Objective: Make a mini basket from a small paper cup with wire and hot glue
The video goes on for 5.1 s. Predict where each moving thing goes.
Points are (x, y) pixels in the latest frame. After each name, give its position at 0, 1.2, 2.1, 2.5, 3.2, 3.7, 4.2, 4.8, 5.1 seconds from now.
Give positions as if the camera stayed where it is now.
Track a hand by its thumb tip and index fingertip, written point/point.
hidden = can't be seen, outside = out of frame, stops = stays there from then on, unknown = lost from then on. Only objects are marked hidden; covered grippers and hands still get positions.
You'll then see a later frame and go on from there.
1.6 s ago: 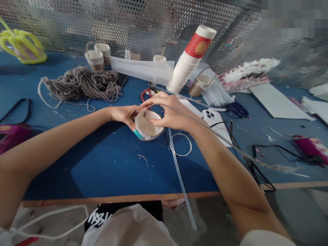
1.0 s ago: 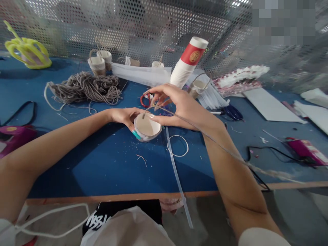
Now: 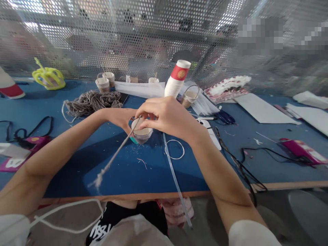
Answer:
small paper cup basket: (142, 131) (141, 124) stops
gray yarn-wrapped wire: (123, 143) (167, 102) (168, 90) (171, 108) (174, 110) (176, 125) (177, 133) (161, 137) (164, 136)
blue hot glue gun: hidden (178, 116) (175, 117) (168, 120) (235, 125) (207, 106) (175, 112) (170, 111) (170, 112)
left hand: (137, 139)/(150, 123) (136, 130)/(149, 104) (146, 105)/(149, 97) (147, 106)/(149, 100) (147, 108)/(148, 106) stops
right hand: (139, 123)/(139, 120) (176, 123)/(177, 117) (166, 128)/(168, 124) (158, 128)/(161, 126) (229, 134)/(227, 134) (193, 113)/(197, 115) (164, 119)/(170, 121) (162, 118)/(164, 119) (160, 119)/(164, 120)

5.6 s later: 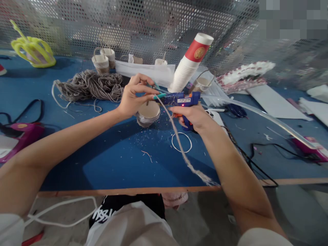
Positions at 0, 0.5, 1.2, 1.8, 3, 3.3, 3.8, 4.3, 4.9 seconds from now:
gray yarn-wrapped wire: (175, 130) (175, 129) (175, 129) (175, 129) (176, 129) (175, 128) (188, 125) (197, 121) (197, 122)
right hand: (168, 109)/(174, 111) (166, 110)/(173, 112) (165, 110)/(173, 112) (167, 112)/(174, 113) (167, 111)/(175, 112) (170, 112)/(174, 111) (170, 114)/(174, 113) (167, 113)/(171, 113) (163, 110)/(167, 111)

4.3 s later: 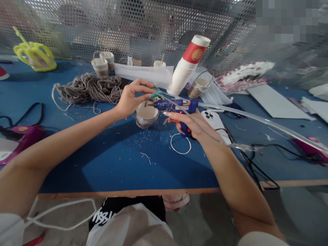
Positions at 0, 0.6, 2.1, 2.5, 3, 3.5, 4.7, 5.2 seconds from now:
blue hot glue gun: (178, 107) (175, 106) (178, 104) (182, 105) (176, 106) (175, 106) (186, 101) (177, 109)
right hand: (165, 114)/(169, 114) (161, 111)/(165, 112) (163, 112)/(167, 112) (165, 115)/(169, 114) (160, 114)/(165, 114) (161, 114)/(168, 116) (170, 105)/(177, 107) (171, 116)/(178, 109)

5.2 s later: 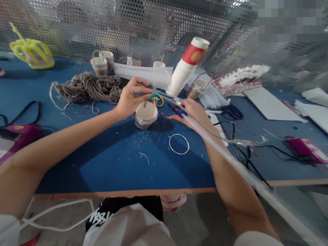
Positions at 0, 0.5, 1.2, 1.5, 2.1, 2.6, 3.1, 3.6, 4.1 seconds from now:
gray yarn-wrapped wire: (195, 120) (188, 115) (186, 114) (181, 118) (189, 109) (193, 97) (191, 95) (183, 99) (185, 96)
blue hot glue gun: (176, 109) (173, 114) (177, 117) stops
left hand: (153, 96)/(154, 91) (153, 96)/(155, 91) (154, 95)/(155, 92) (153, 95)/(154, 94) (143, 102)/(152, 90) (144, 129)/(152, 97) (146, 126)/(152, 103) (149, 128)/(155, 100) (149, 126)/(154, 103)
right hand: (170, 117)/(177, 110) (171, 124)/(175, 109) (163, 110)/(162, 108) (165, 114)/(162, 110) (162, 108)/(162, 105) (163, 100)/(161, 100) (157, 102)/(157, 100) (150, 96)/(152, 98) (151, 93)/(152, 94)

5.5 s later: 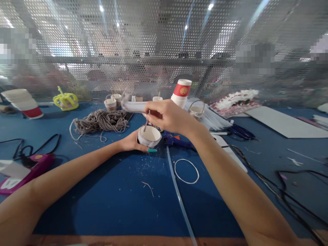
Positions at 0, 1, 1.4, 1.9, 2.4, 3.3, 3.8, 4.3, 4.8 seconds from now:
small paper cup basket: (150, 138) (147, 140) (147, 139) (147, 138) (147, 138) (148, 135) (147, 132) (147, 133) (149, 137)
gray yarn-wrapped wire: (141, 111) (154, 114) (157, 115) (158, 116) (159, 117) (160, 116) (158, 107) (164, 100) (162, 106)
left hand: (151, 151)/(154, 130) (146, 150)/(154, 134) (147, 150)/(153, 132) (147, 149)/(153, 133) (147, 149)/(153, 132) (149, 147)/(150, 125) (150, 141)/(148, 124) (150, 145)/(148, 122) (150, 147)/(150, 123)
right hand: (147, 115)/(150, 119) (148, 114)/(153, 118) (151, 113)/(155, 118) (154, 114)/(154, 119) (155, 115)/(154, 119) (147, 115)/(147, 118) (145, 109)/(145, 111) (152, 98)/(152, 108) (158, 96)/(157, 107)

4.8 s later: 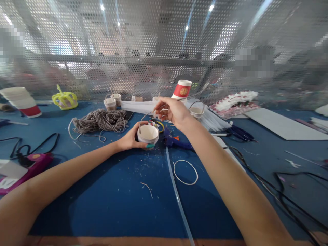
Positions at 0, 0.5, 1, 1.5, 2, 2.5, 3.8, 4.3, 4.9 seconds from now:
left hand: (149, 147)/(149, 123) (150, 147)/(150, 125) (150, 147)/(149, 125) (144, 135)/(147, 123) (140, 132)/(146, 125) (145, 142)/(148, 125) (148, 144)/(145, 125) (148, 145)/(146, 126) (147, 139)/(146, 123)
right hand: (157, 97)/(157, 107) (156, 98)/(156, 108) (156, 101)/(157, 109) (157, 96)/(155, 103) (156, 98)/(154, 103) (154, 101)/(152, 105) stops

